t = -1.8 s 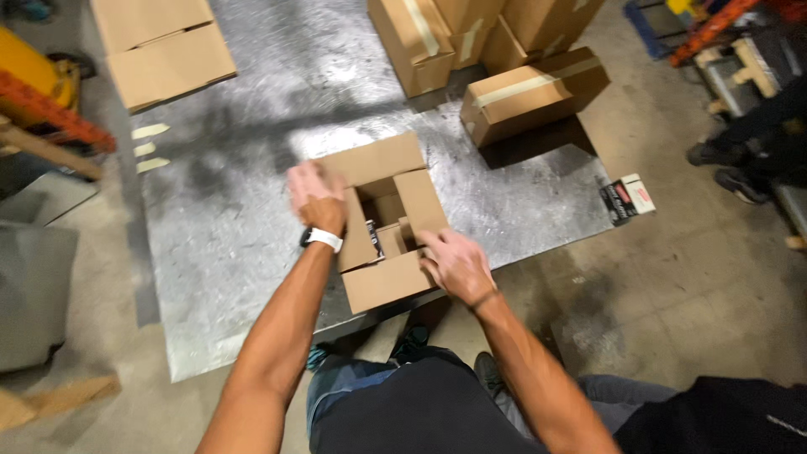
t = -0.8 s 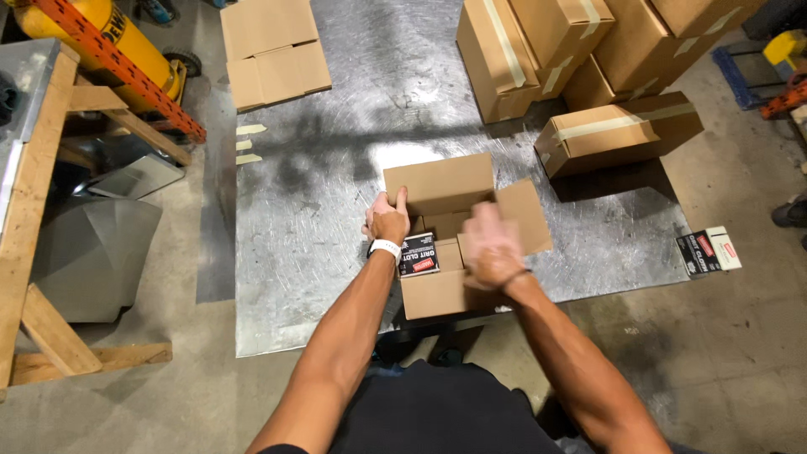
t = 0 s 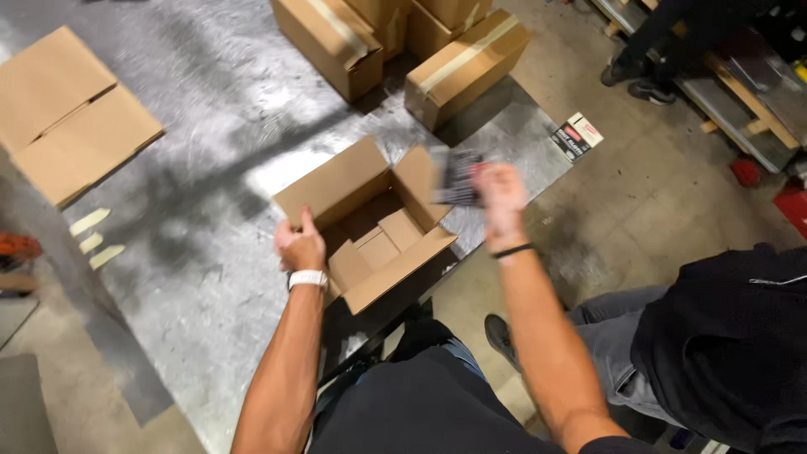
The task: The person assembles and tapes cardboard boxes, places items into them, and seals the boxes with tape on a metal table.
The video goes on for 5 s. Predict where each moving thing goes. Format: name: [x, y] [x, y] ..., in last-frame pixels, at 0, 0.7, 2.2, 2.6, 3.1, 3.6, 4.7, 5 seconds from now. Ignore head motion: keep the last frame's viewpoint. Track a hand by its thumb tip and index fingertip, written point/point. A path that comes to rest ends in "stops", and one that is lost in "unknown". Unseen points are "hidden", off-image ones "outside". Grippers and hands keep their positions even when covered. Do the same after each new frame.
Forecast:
small brown cardboard box: [366, 227] [357, 233] [358, 241] [346, 232] [339, 225] [348, 230] [333, 236] [333, 236]
black and white grit cloth pack: [459, 178] [561, 142] stops
masking tape strip: hidden hidden [356, 227] [353, 219] [315, 222] [193, 239] [63, 327] [118, 288]
left hand: [305, 210]/[297, 225] [294, 215]/[289, 234] [332, 276]/[284, 255] [359, 247]/[326, 224] [337, 222]/[328, 215] [143, 237]/[154, 244] [67, 325]/[80, 327] [115, 290]/[123, 287]
right hand: [457, 181]/[474, 161] [555, 158]/[584, 121] [396, 214]/[407, 190] [372, 187]/[379, 187] [326, 207]/[325, 196] [345, 232]/[346, 229] [70, 322]/[97, 313] [141, 275]/[154, 271]

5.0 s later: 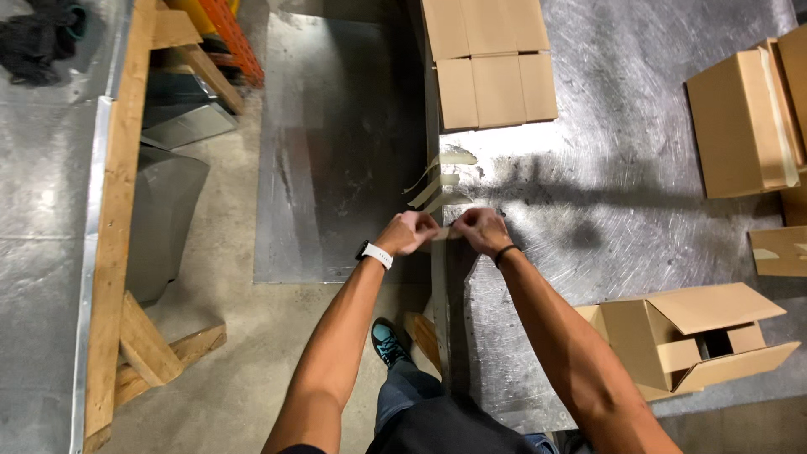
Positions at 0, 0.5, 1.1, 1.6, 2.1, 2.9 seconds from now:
small brown cardboard box: [681, 340] [681, 340] [681, 340] [681, 340] [646, 340] [734, 379]
masking tape strip: [440, 233] [442, 219] [444, 210] stops
left hand: [437, 234]/[438, 232] [437, 219]/[436, 225] [438, 218]/[392, 196] [603, 297]/[595, 241] [613, 255]/[580, 245] [700, 376]/[668, 354]
right hand: [448, 228]/[452, 228] [452, 213]/[458, 210] [489, 287]/[507, 302] [803, 378]/[787, 376] [699, 406]/[707, 369] [794, 361]/[775, 327]

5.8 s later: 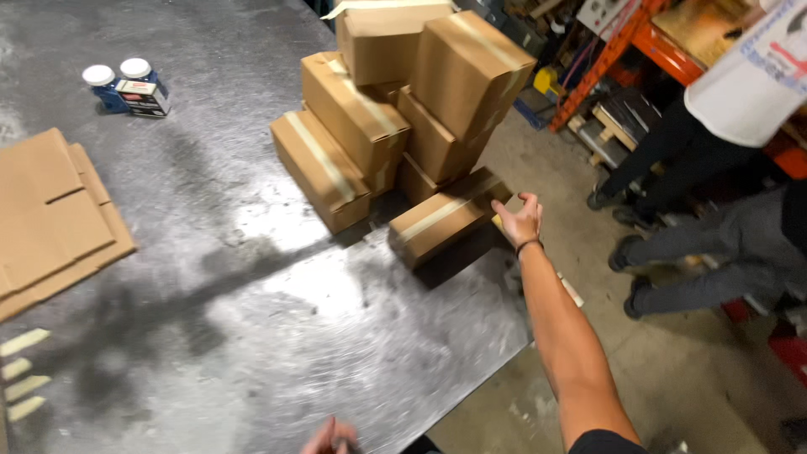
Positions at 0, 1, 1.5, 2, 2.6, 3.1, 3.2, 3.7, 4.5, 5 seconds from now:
long narrow cardboard box: [451, 217] [311, 421] [305, 420] [312, 414] [310, 405] [306, 418] [307, 426] [331, 412] stops
masking tape strip: [449, 208] [314, 425] outside outside outside outside outside outside outside [29, 435]
right hand: [492, 206]/[519, 195] [391, 363]/[391, 360] [363, 393]/[374, 397] [349, 421]/[344, 401] [347, 420]/[341, 402] [327, 453]/[323, 411] outside/[290, 438] outside outside [38, 424]/[67, 418]

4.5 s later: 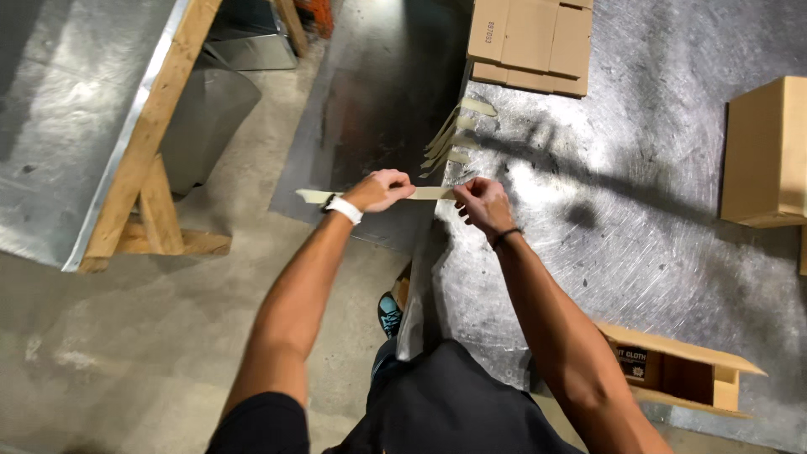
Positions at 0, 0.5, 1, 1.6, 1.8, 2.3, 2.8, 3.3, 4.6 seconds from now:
long narrow cardboard box: [668, 372] [668, 372] [668, 372] [668, 372] [668, 372] [650, 355] [661, 365] [651, 367] [631, 359]
masking tape strip: [410, 193] [439, 181] [443, 183] [449, 176] stops
black and white grit cloth pack: [630, 362] [630, 362] [630, 362] [630, 362] [630, 362] [630, 362] [612, 346] [626, 353] outside
left hand: [414, 194]/[409, 198] [430, 177]/[424, 186] [433, 187]/[426, 186] [471, 188]/[442, 144] [551, 275]/[542, 225] [602, 282]/[572, 280] [629, 320]/[607, 294] [610, 317]/[598, 289] [615, 322]/[610, 301]
right hand: [451, 193]/[456, 202] [451, 177]/[456, 186] [453, 177]/[472, 192] [508, 331]/[518, 350] [598, 360]/[599, 386] [677, 425]/[680, 418] [585, 347]/[604, 332] [601, 353]/[625, 342] [794, 449]/outside

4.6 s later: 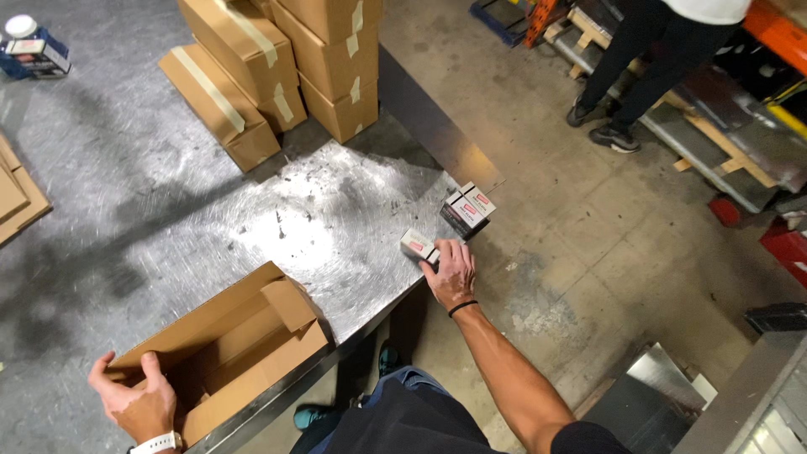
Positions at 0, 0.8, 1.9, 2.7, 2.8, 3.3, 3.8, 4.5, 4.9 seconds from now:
long narrow cardboard box: [221, 353] [223, 359] [222, 339] [207, 352] [202, 354] [185, 358] [223, 334] [258, 319] [258, 319]
black and white grit cloth pack: [421, 247] [447, 221] stops
masking tape strip: hidden hidden [203, 331] [193, 350] [199, 346] [123, 387] outside outside outside
left hand: [145, 358]/[112, 354] [144, 364]/[111, 361] [150, 385]/[107, 395] [277, 326]/[241, 303] [274, 324]/[239, 304] [202, 332]/[170, 342] outside outside outside
right hand: [421, 261]/[438, 244] [450, 238]/[464, 231] [291, 289]/[303, 275] [304, 275]/[305, 267] [310, 271]/[310, 266] [191, 330]/[195, 329] [237, 339]/[233, 325] outside outside

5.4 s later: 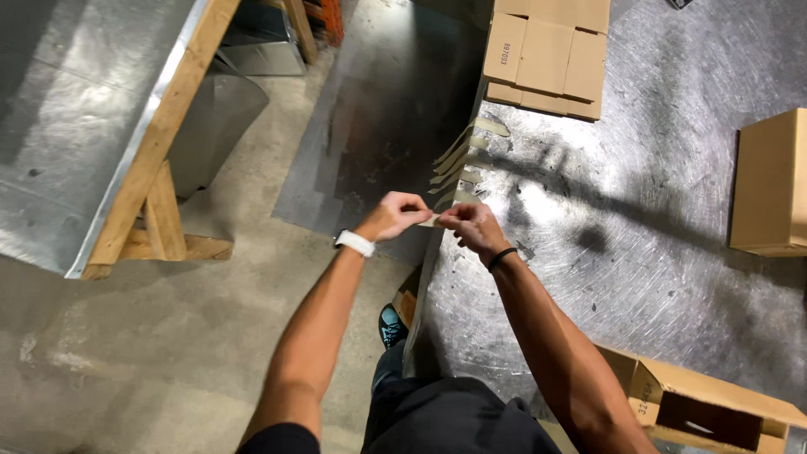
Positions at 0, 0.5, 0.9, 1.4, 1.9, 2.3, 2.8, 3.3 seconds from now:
long narrow cardboard box: [700, 406] [700, 406] [700, 406] [677, 391] [658, 388] [708, 424] [644, 351] [677, 327]
masking tape strip: [431, 221] [454, 211] [465, 211] stops
left hand: [432, 220]/[431, 220] [453, 214]/[446, 214] [451, 215]/[418, 191] [619, 353]/[628, 309] [679, 371]/[648, 346] outside/[709, 441] [661, 450]/[647, 403] [643, 401]/[627, 425]
right hand: [438, 223]/[440, 223] [456, 214]/[467, 219] [486, 227]/[508, 243] [781, 429]/[768, 449] outside outside [690, 411]/[673, 413] [656, 413]/[642, 403]

